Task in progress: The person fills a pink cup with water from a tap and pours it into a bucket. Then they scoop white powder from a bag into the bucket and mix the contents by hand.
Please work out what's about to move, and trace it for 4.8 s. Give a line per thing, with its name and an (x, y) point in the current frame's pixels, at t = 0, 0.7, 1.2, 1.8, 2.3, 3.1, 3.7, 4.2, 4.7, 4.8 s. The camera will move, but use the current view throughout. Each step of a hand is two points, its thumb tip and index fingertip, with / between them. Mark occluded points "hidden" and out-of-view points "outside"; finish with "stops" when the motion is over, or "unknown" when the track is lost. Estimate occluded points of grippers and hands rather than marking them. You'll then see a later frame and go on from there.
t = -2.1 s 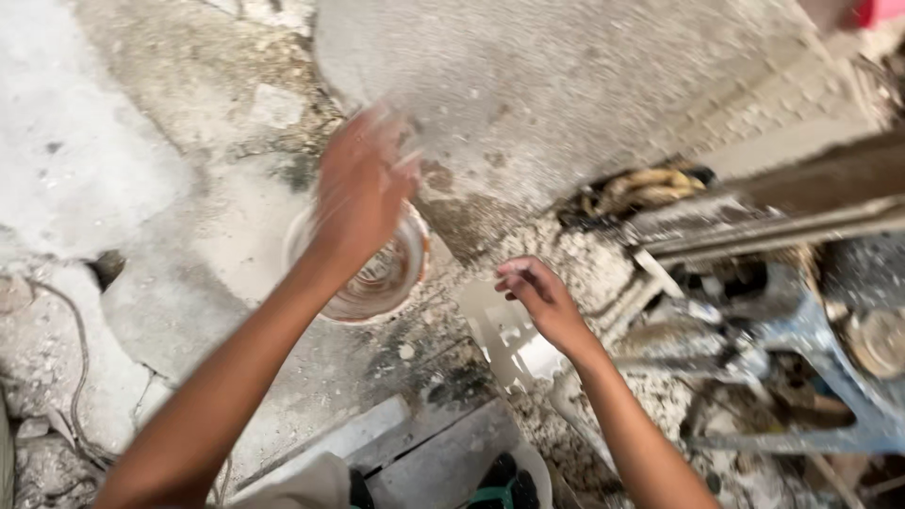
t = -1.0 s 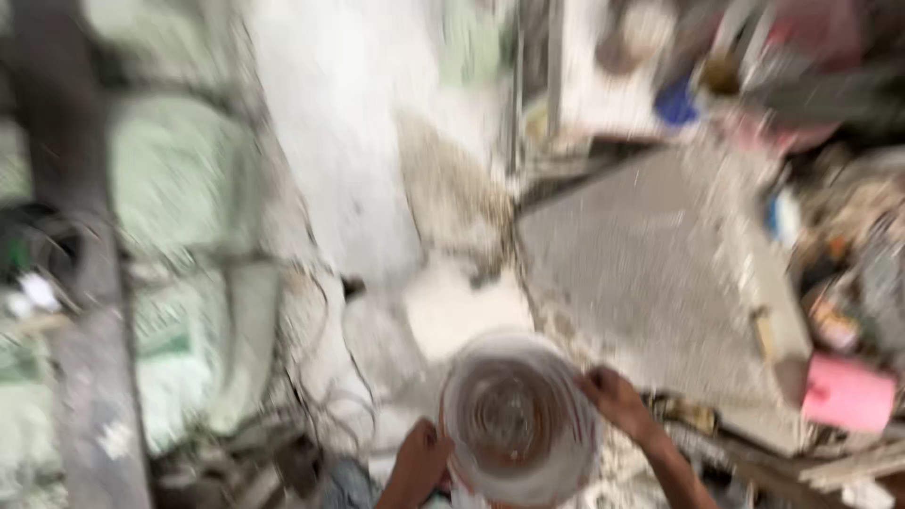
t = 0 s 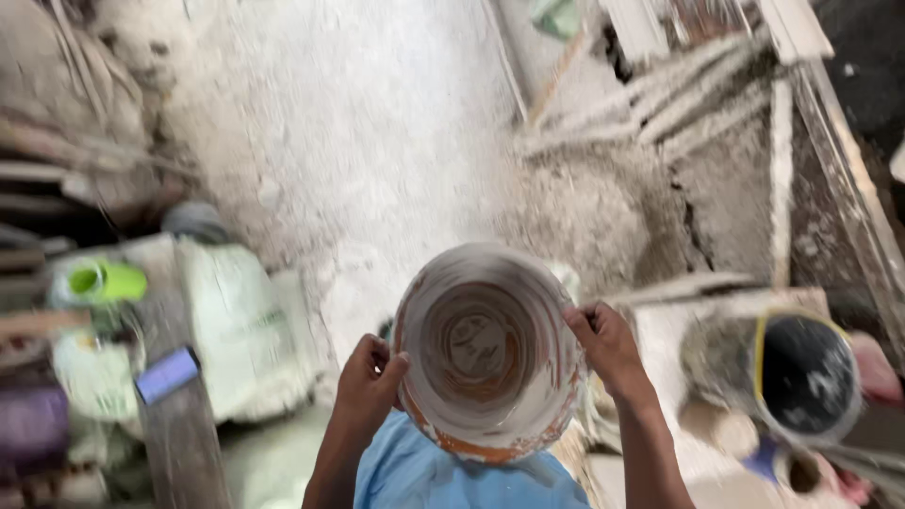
plaster-coated orange bucket: (489, 352) outside outside outside outside outside outside outside outside outside
left hand: (404, 360)/(394, 369) outside outside outside outside outside outside outside outside outside
right hand: (569, 310)/(572, 324) outside outside outside outside outside outside outside outside outside

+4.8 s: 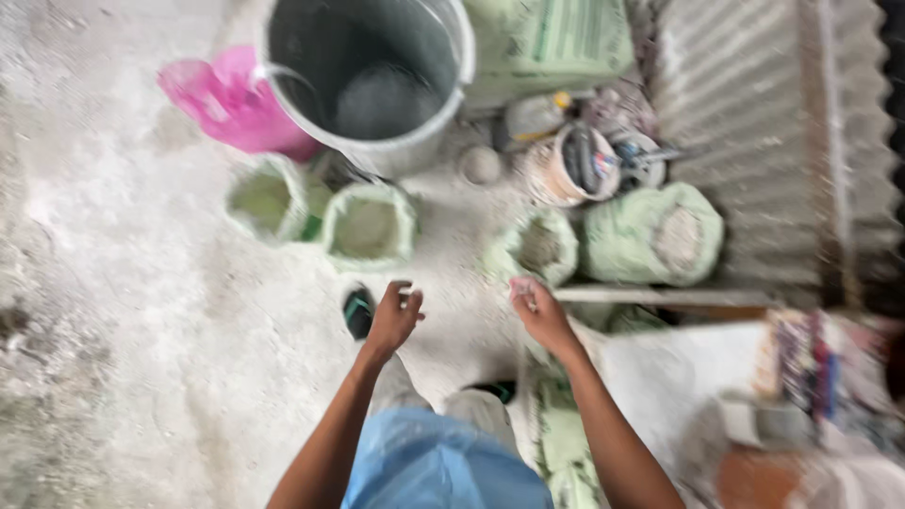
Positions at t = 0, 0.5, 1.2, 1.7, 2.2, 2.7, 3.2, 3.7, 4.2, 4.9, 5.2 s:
open green bag of white powder: (368, 226) (372, 247) (385, 315) (509, 398) (703, 469) (732, 503) (648, 445) (666, 473) (691, 488) (705, 505) (713, 503)
left hand: (419, 295)/(408, 288) (349, 224)/(314, 225) (341, 300)/(342, 305) (389, 375)/(395, 367) (612, 475)/(623, 464) outside/(669, 481) (586, 428)/(601, 429) (727, 444)/(683, 414) (683, 404)/(664, 352) (685, 457)/(700, 393) (711, 442)/(716, 386)
right hand: (513, 296)/(512, 281) (384, 225)/(422, 216) (436, 315)/(447, 305) (682, 490)/(678, 444) outside/(872, 471) (846, 473)/outside (817, 379)/(782, 362) outside/(737, 495) outside (640, 377)/(646, 359) (610, 412)/(601, 386)

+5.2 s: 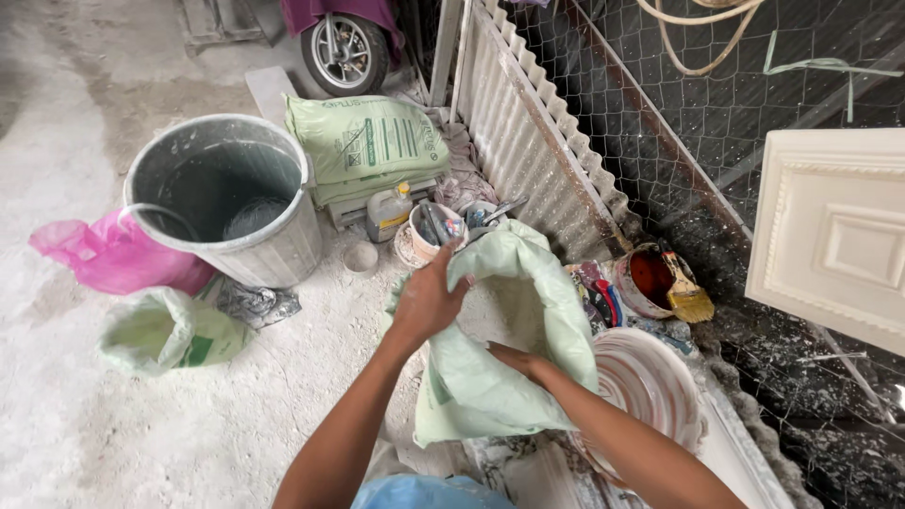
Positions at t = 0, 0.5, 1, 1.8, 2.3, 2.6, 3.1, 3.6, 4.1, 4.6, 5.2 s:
open green bag of white powder: (502, 336) (505, 341) (503, 352) (499, 352) (501, 350) (489, 347) (494, 351) (498, 350) (505, 354) (506, 354) (498, 353)
left hand: (471, 280)/(457, 238) (467, 290)/(453, 262) (478, 292)/(459, 258) (491, 294)/(478, 254) (461, 306)/(434, 264) (446, 317)/(429, 280) (451, 311)/(437, 271) (467, 299)/(447, 262) (482, 296)/(467, 257) (495, 296)/(481, 257) (464, 309)/(441, 263)
right hand: (474, 359)/(470, 349) (488, 347)/(469, 340) (492, 339)/(478, 327) (640, 387)/(624, 376) (596, 364)/(589, 349) (455, 316)/(463, 304) (466, 399)/(447, 386) (488, 350)/(464, 344) (508, 336)/(485, 324) (643, 404)/(621, 394) (551, 381)/(544, 368)

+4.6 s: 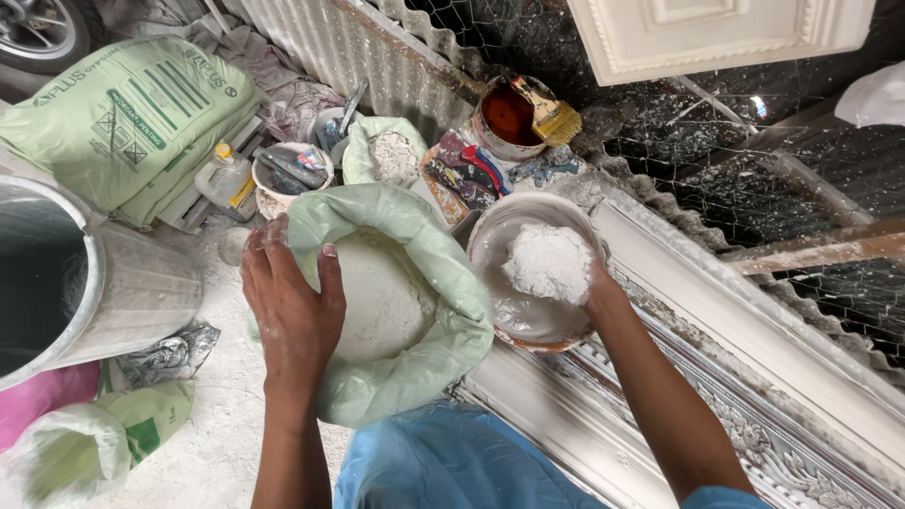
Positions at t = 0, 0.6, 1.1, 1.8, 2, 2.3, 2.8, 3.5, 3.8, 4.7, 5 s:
left hand: (329, 250)/(282, 218) (312, 279)/(249, 246) (317, 287)/(265, 254) (315, 278)/(262, 246) (311, 275)/(258, 241) (306, 267)/(262, 240) (299, 250)/(261, 226) (312, 255)/(268, 227) (303, 269)/(264, 244) (310, 288)/(317, 253) (308, 284)/(311, 250)
right hand: (552, 234)/(532, 234) (454, 277)/(445, 266) (415, 310)/(419, 298) (378, 312)/(386, 301) (407, 337)/(397, 332) (397, 289)/(375, 303) (456, 240)/(425, 243) (552, 237)/(550, 245) (553, 253)/(558, 243) (382, 327)/(394, 323) (400, 284)/(382, 303)

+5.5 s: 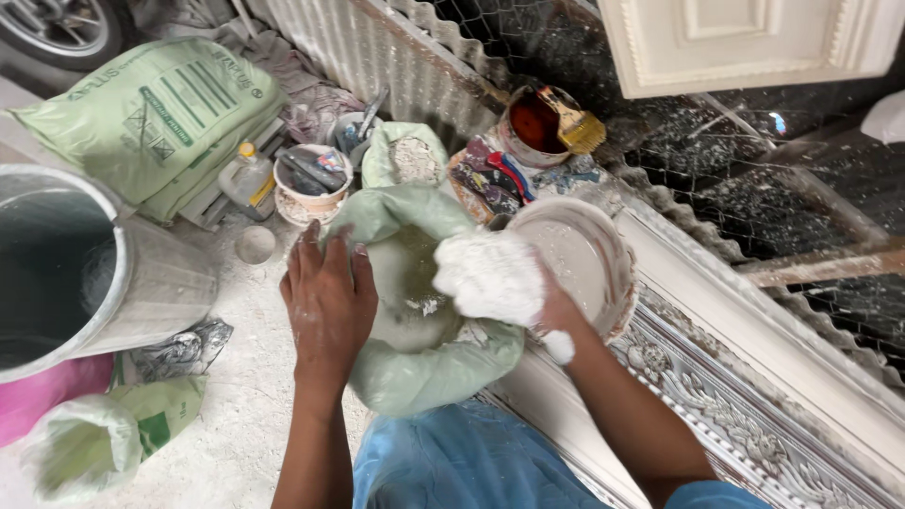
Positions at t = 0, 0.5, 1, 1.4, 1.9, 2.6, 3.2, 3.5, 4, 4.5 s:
open green bag of white powder: (421, 298) (413, 300) (421, 291) (435, 286) (437, 290) (417, 300) (422, 298) (419, 292) (437, 277) (439, 287)
left hand: (360, 254)/(345, 232) (380, 252)/(357, 223) (351, 274)/(311, 252) (355, 274)/(325, 255) (353, 267)/(326, 247) (373, 248)/(332, 213) (374, 264)/(333, 228) (350, 277)/(309, 246) (353, 283)/(329, 261) (359, 282)/(339, 254)
right hand: (519, 242)/(479, 246) (577, 243)/(568, 247) (395, 289)/(394, 275) (394, 308)/(407, 301) (431, 282)/(405, 300) (593, 249)/(574, 243) (569, 252)/(573, 253) (482, 268)/(499, 238) (427, 277)/(430, 256) (428, 325)/(439, 316)

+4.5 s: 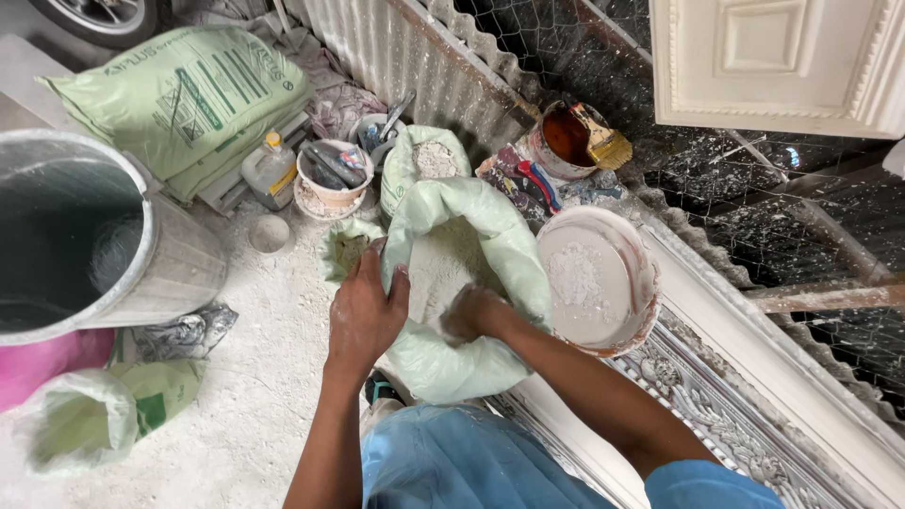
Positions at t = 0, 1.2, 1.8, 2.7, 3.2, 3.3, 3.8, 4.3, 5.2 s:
left hand: (402, 270)/(383, 242) (398, 267)/(379, 239) (398, 269)/(377, 238) (355, 224)/(331, 206) (375, 263)/(372, 254) (394, 263)/(375, 243) (413, 257)/(385, 219) (422, 234)/(394, 191) (416, 262)/(375, 233)
right hand: (444, 324)/(454, 317) (415, 295)/(425, 290) (427, 297)/(422, 270) (428, 265)/(421, 264) (435, 329)/(454, 329) (444, 335)/(461, 337) (458, 291)/(434, 304) (550, 281)/(517, 281) (512, 289)/(491, 268)

